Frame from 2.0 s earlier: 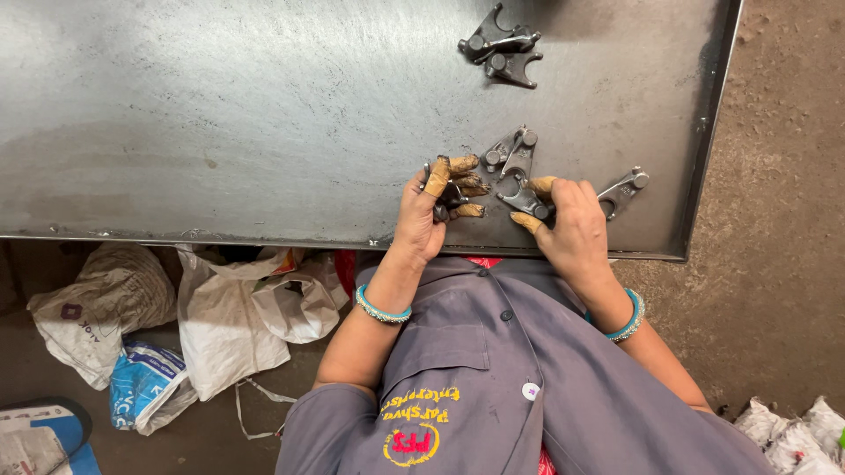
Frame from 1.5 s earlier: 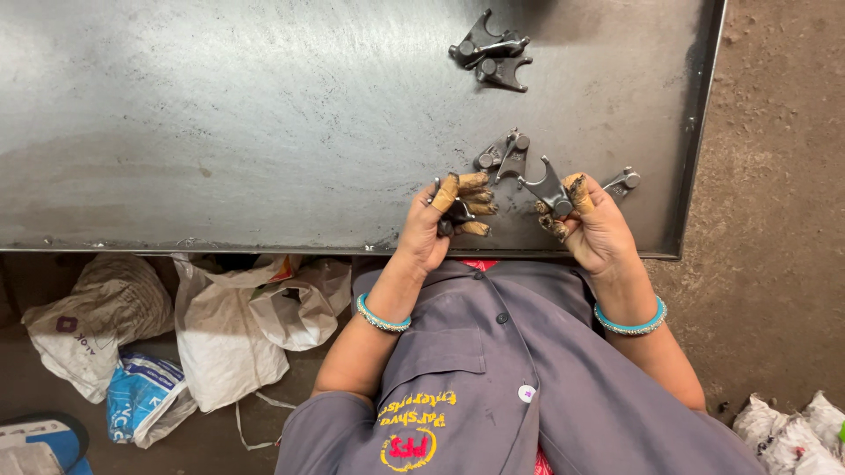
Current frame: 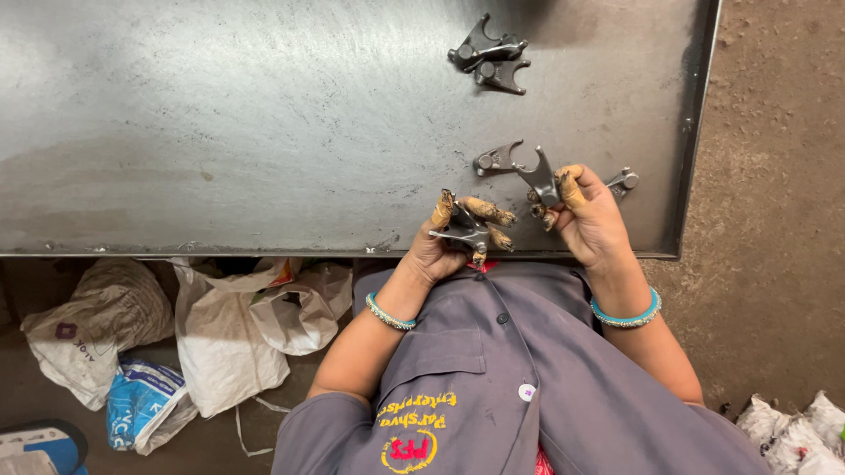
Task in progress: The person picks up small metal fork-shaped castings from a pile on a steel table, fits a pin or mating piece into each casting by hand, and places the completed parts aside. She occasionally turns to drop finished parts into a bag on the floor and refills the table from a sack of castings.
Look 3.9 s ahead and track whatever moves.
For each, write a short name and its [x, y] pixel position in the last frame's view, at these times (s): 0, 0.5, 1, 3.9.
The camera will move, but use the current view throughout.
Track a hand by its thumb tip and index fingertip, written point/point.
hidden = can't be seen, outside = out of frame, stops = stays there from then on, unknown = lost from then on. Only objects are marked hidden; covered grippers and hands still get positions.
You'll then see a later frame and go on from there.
metal fork casting: [540, 178] [537, 191] [475, 216] hidden
metal fork casting: [496, 160] [496, 160] [488, 164] [558, 182]
left hand: [441, 201]/[488, 209] [468, 205]/[480, 186] [448, 208]/[487, 207] [561, 6]/outside
right hand: [566, 179]/[562, 179] [562, 184]/[555, 190] [495, 177]/[485, 149] [580, 183]/[584, 149]

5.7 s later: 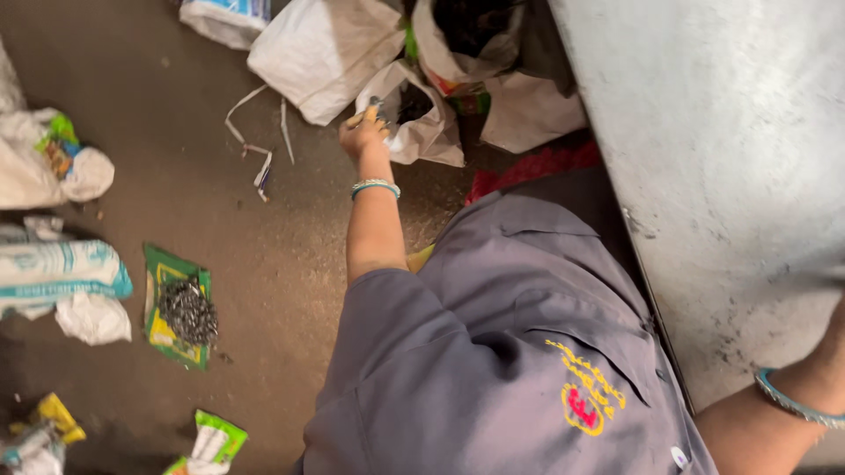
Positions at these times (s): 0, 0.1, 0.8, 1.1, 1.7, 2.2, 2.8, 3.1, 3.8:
metal fork casting: hidden hidden [724, 305] [695, 293] [691, 317] [707, 315] [729, 246] hidden hidden
metal fork casting: hidden hidden outside outside outside outside outside outside [806, 332]
metal fork casting: outside outside outside outside outside outside [831, 284] [790, 345] [737, 362]
left hand: [373, 96]/[362, 103] [373, 92]/[365, 99] outside [727, 258]/[758, 227] [689, 282]/[691, 280] [702, 280]/[694, 285] [752, 277]/[767, 247] outside [727, 314]/[755, 312]

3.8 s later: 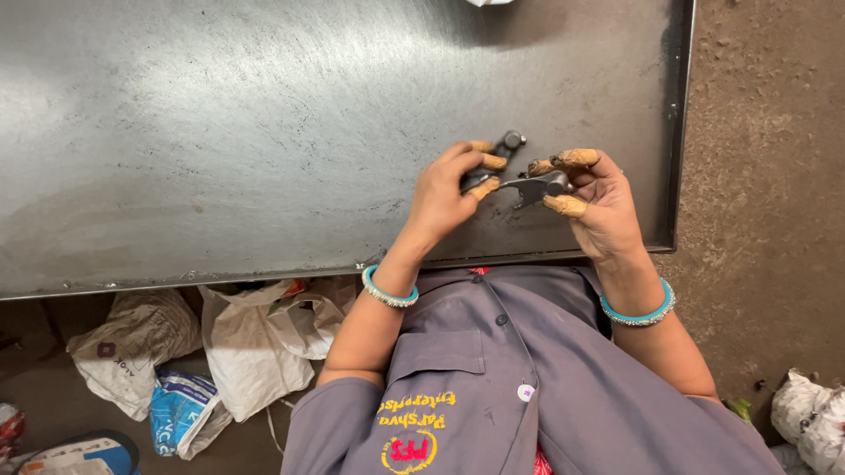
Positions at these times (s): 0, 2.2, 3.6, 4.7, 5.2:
metal fork casting: [607, 180] [607, 180] [607, 180] [580, 188] [599, 173]
metal fork casting: [539, 187] hidden [503, 191] [479, 230] [479, 229]
left hand: [496, 179]/[498, 159] [283, 344]/[283, 356] [475, 180]/[497, 168] [497, 221]/[513, 228] [497, 220]/[512, 226]

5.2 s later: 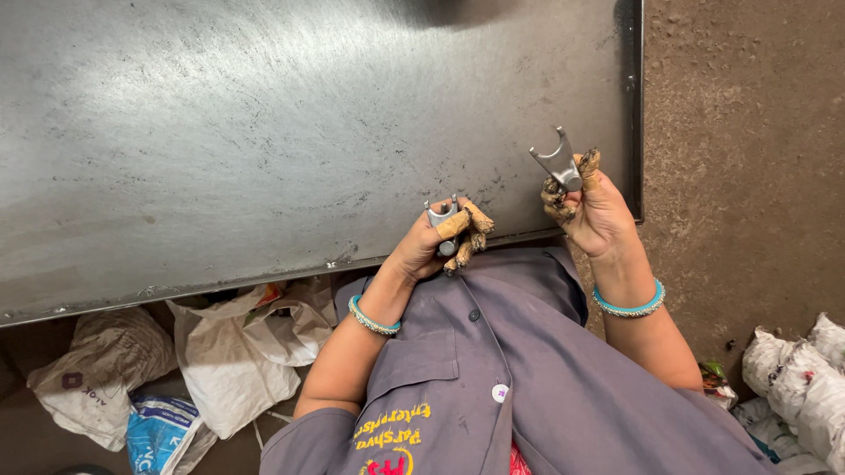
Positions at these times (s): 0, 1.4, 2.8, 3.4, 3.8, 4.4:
metal fork casting: [560, 162] [532, 176] [479, 198] [486, 201] [490, 194] [496, 197]
metal fork casting: [445, 227] [445, 226] [421, 200] [427, 199] [436, 206] [435, 206]
left hand: [463, 216]/[479, 221] [465, 216]/[480, 221] [446, 189]/[448, 176] [454, 186]/[449, 180] [448, 176]/[460, 180] [441, 179]/[460, 179]
right hand: [587, 163]/[572, 170] [516, 198]/[566, 168] [484, 216]/[522, 179] [513, 181]/[501, 174] [518, 167]/[503, 183] [523, 164]/[503, 193]

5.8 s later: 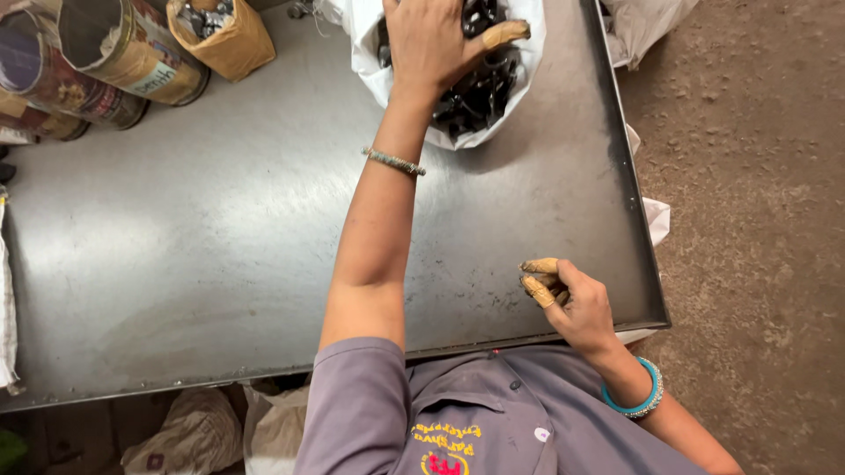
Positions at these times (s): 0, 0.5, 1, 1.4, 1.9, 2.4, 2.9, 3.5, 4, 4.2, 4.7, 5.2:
white sack of castings: [456, 66] [456, 66] [456, 66] [456, 66] [425, 30] [438, 20] outside outside [460, 29] [460, 35] stops
metal fork casting: hidden hidden [473, 188] [466, 191] [492, 0] hidden hidden hidden hidden hidden hidden hidden
metal fork casting: hidden hidden hidden hidden hidden hidden hidden [506, 198] [506, 198] [506, 198] [525, 169] [553, 51]
left hand: [517, 26]/[461, 8] outside unknown
right hand: [530, 283]/[534, 266] [533, 260]/[534, 242] [491, 234]/[499, 207] [465, 202]/[473, 174] [501, 26]/[504, 5] [524, 66]/[538, 86] outside/[523, 20] outside/[514, 13] [550, 51]/[552, 97] [527, 148]/[549, 147] [507, 177]/[524, 153] [515, 59]/[538, 32]

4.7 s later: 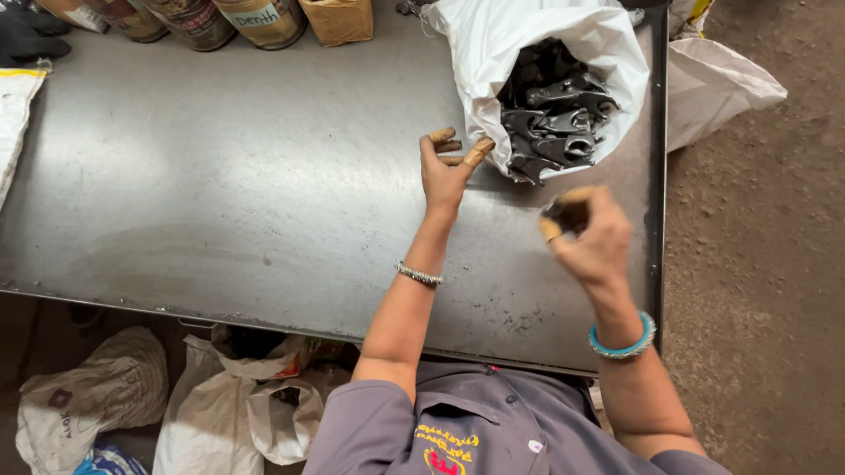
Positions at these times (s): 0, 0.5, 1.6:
metal fork casting: [565, 215] [627, 126] hidden
left hand: [487, 145]/[451, 134] [429, 220]/[412, 211] [340, 329]/[326, 334]
right hand: [547, 217]/[569, 202] [592, 121]/[619, 106] [390, 337]/[371, 311]

